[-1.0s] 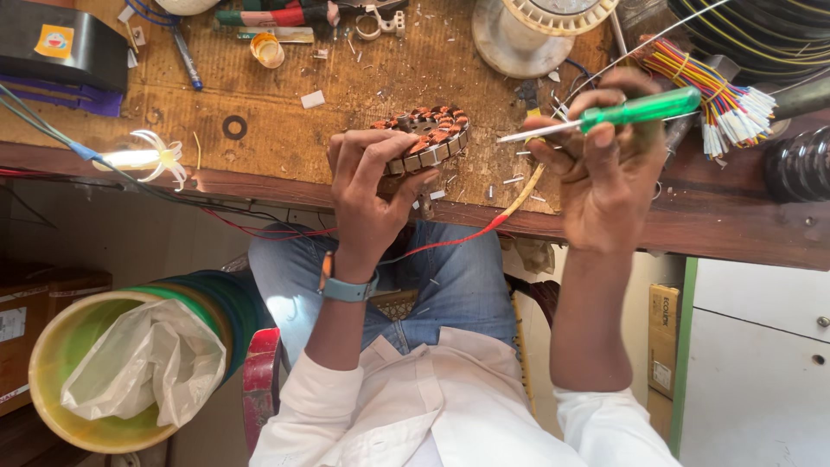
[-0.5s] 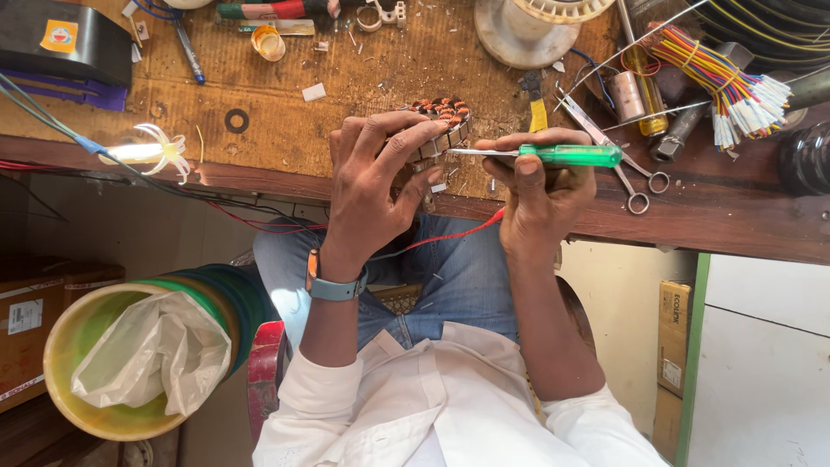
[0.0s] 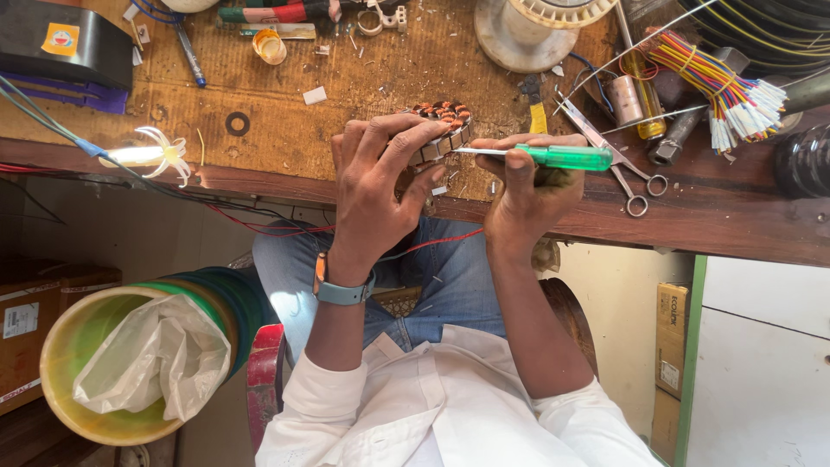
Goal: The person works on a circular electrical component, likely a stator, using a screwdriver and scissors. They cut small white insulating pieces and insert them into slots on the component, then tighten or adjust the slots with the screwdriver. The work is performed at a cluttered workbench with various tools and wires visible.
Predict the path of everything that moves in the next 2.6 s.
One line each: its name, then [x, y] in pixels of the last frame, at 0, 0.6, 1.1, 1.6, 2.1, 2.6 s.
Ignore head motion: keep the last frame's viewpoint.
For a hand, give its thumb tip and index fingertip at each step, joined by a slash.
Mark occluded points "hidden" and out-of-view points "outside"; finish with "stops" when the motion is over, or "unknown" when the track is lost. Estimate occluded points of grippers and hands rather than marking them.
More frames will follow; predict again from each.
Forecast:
green-handled screwdriver: [536, 156] [516, 170] [539, 141] [538, 117] [540, 148] [513, 128]
left hand: [445, 170]/[440, 123] [443, 163]/[437, 122] [443, 170]/[436, 119] [419, 171]/[389, 86] [432, 177]/[427, 102] [435, 171]/[429, 83]
right hand: [517, 150]/[535, 142] [485, 169]/[498, 155] [512, 140]/[525, 123] [500, 122]/[521, 95] [499, 144]/[526, 123] [468, 127]/[493, 100]

